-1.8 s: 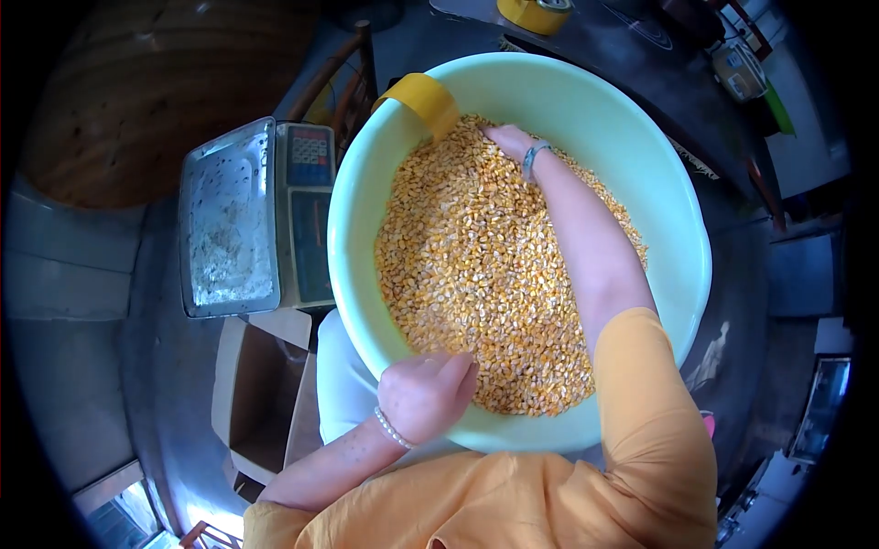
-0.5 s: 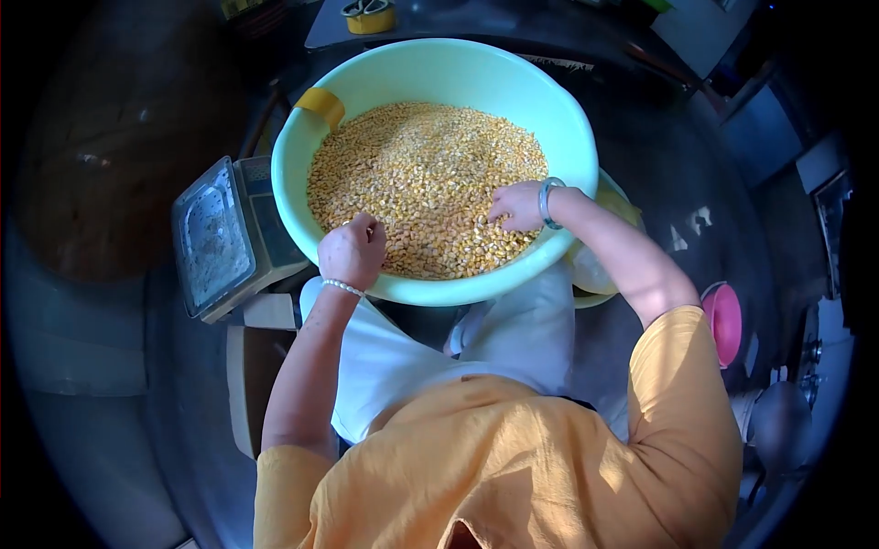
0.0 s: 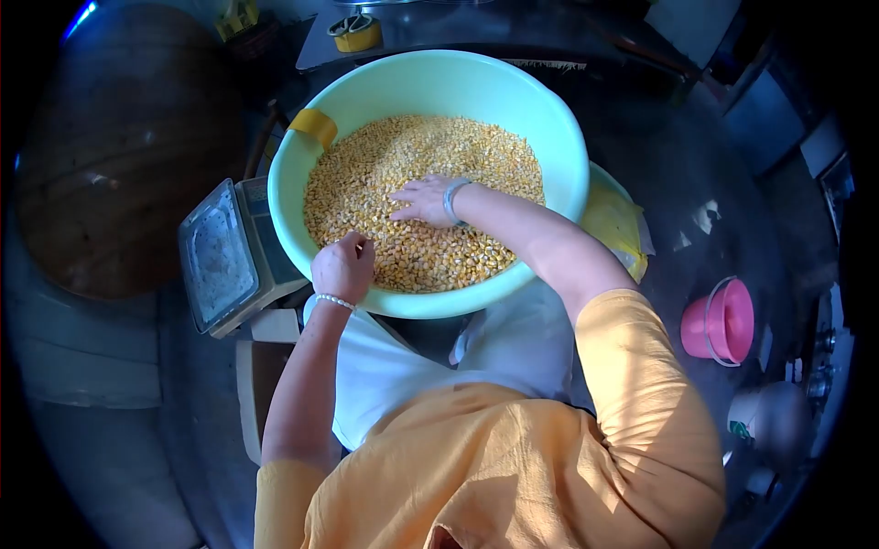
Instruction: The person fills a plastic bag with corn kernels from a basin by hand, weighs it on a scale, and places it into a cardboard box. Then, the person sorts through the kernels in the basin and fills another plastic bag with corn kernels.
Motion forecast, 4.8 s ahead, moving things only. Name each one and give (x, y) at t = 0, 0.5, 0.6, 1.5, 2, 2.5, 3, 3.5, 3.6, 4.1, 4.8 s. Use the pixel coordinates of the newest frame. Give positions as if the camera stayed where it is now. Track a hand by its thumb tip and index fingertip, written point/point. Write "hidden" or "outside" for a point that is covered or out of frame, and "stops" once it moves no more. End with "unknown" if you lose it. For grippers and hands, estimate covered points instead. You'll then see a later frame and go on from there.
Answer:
clear plastic bag: hidden hidden hidden hidden hidden (598, 243) (651, 157) (380, 160) (367, 196) (369, 214) (373, 193)
left hand: (368, 243)/(363, 247) (369, 245)/(365, 248) (371, 245)/(366, 249) (372, 245)/(366, 246) (371, 246)/(367, 247) (373, 245)/(367, 246) (371, 246)/(367, 248) (323, 209)/(327, 193) (312, 211)/(318, 190) (356, 217)/(349, 213) (348, 217)/(339, 203)
right hand: (436, 208)/(396, 211) (526, 206)/(515, 208) (546, 193)/(536, 192) (608, 232)/(602, 234) (631, 228)/(626, 228) (586, 257)/(592, 249) (651, 146)/(644, 143) (375, 147)/(372, 142) (360, 174)/(358, 168) (366, 181)/(358, 150) (391, 162)/(377, 154)

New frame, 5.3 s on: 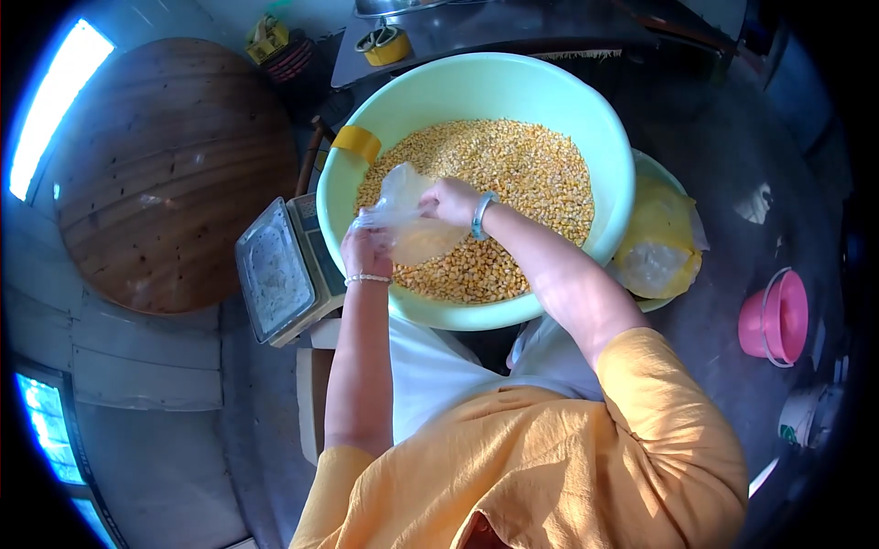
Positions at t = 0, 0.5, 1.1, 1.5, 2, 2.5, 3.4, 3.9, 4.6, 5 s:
clear plastic bag: (409, 220) (421, 205) (408, 224) (417, 234) (426, 236) (434, 233) (423, 229) (415, 234) (411, 236) (407, 221)
left hand: (368, 215)/(370, 209) (388, 223)/(389, 223) (384, 211)/(384, 215) (378, 230)/(376, 229) (420, 238)/(420, 237) (428, 247)/(425, 248) (409, 246)/(408, 237) (415, 261)/(397, 225) (385, 246)/(364, 230) (423, 254)/(416, 235)
right hand: (423, 216)/(419, 206) (448, 174)/(437, 173) (426, 203)/(407, 183) (435, 209)/(434, 209) (432, 218)/(434, 222) (441, 210)/(441, 213) (433, 223)/(428, 213) (436, 232)/(410, 210) (427, 228)/(413, 224) (420, 225)/(407, 218)

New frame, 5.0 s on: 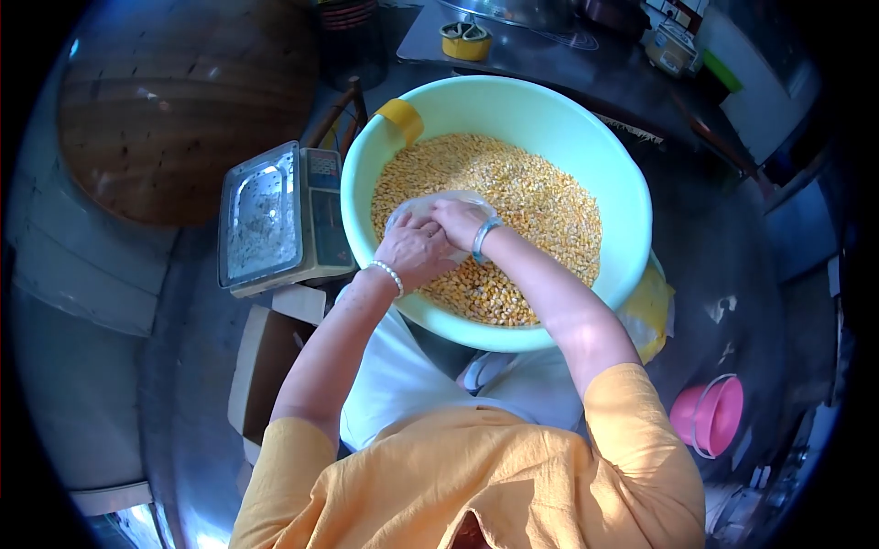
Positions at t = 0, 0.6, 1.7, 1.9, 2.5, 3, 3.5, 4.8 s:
left hand: (448, 258)/(445, 237) (429, 232)/(419, 214) (401, 231)/(392, 227) (399, 228)/(392, 227) (389, 226)/(391, 229) (388, 228)/(392, 230) (390, 223)/(388, 226) (400, 216)/(393, 215)
right hand: (445, 227)/(432, 216) (452, 219)/(436, 207) (495, 223)/(511, 217) (498, 217)/(510, 219) (504, 195)/(514, 203) (411, 213)/(416, 216) (434, 254)/(418, 253) (490, 217)/(500, 218)

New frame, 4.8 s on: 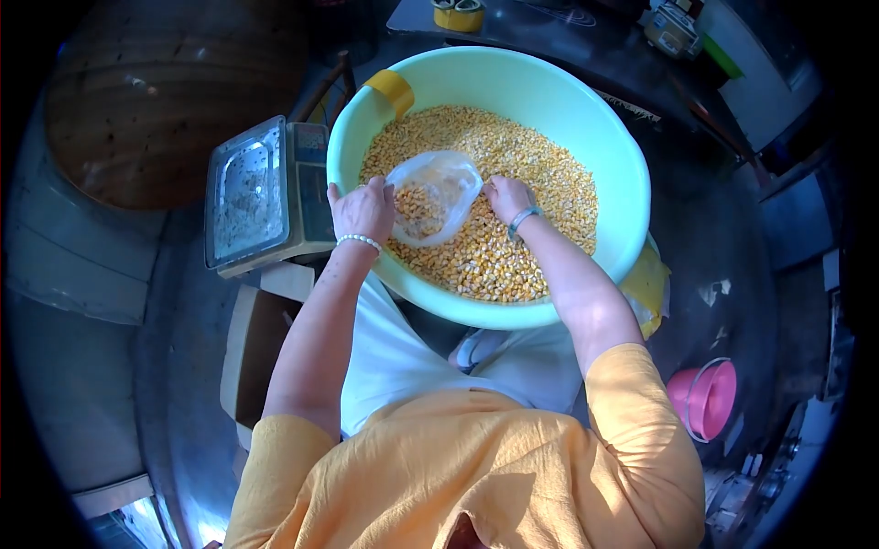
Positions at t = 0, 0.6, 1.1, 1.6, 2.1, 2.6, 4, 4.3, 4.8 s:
right hand: (483, 190)/(493, 191) (485, 164)/(496, 174) (406, 184)/(420, 183) (461, 204)/(460, 208) (503, 184)/(505, 172) (493, 194)/(499, 192) (418, 193)/(413, 188) (437, 196)/(422, 193) (429, 162)/(414, 160)

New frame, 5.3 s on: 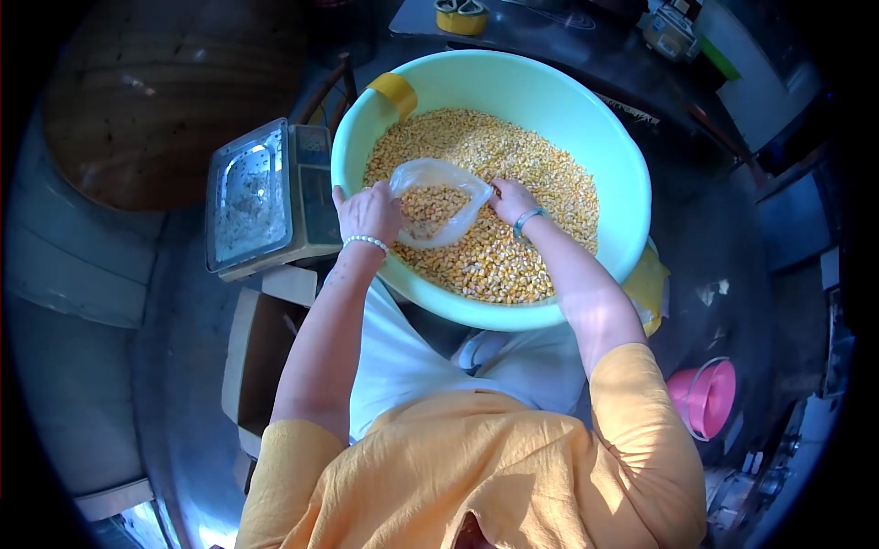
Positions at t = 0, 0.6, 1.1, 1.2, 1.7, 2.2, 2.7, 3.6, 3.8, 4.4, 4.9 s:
left hand: (392, 202)/(385, 196) (388, 199)/(382, 187) (382, 195)/(379, 189) (383, 195)/(380, 189) (378, 190)/(378, 188) (384, 195)/(380, 192) (389, 198)/(382, 191) (392, 192)/(380, 188) (385, 193)/(381, 190) stops
right hand: (488, 196)/(494, 186) (489, 190)/(494, 195) (470, 164)/(481, 178) (443, 175)/(456, 186) (386, 190)/(387, 188) (438, 243)/(428, 245) (509, 183)/(510, 174) (491, 195)/(500, 200) (485, 175)/(494, 184) (398, 196)/(404, 197) (479, 221)/(465, 230)

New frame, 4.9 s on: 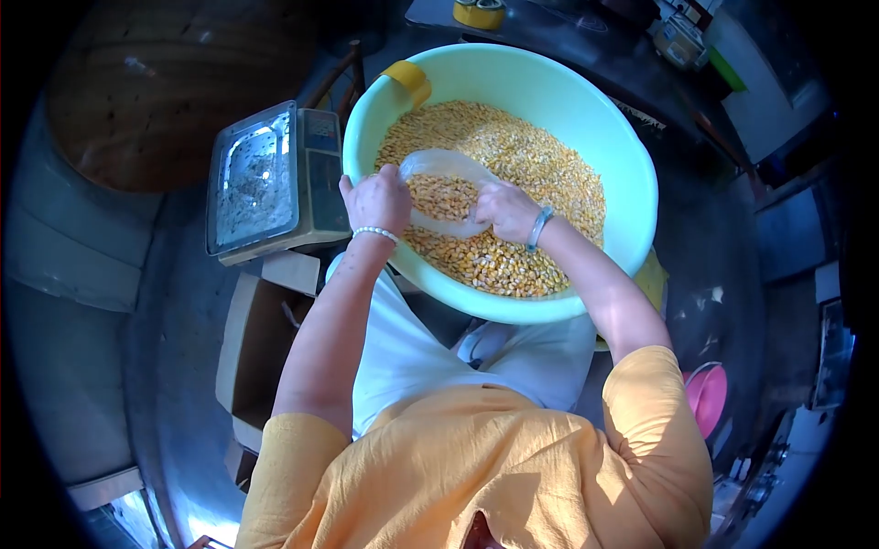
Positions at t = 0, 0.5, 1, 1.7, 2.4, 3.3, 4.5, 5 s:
right hand: (492, 214)/(477, 222) (520, 175)/(517, 166) (504, 195)/(509, 191) (503, 164)/(507, 177) (457, 174)/(454, 177) (516, 182)/(518, 175) (472, 168)/(481, 176) (410, 169)/(409, 170)

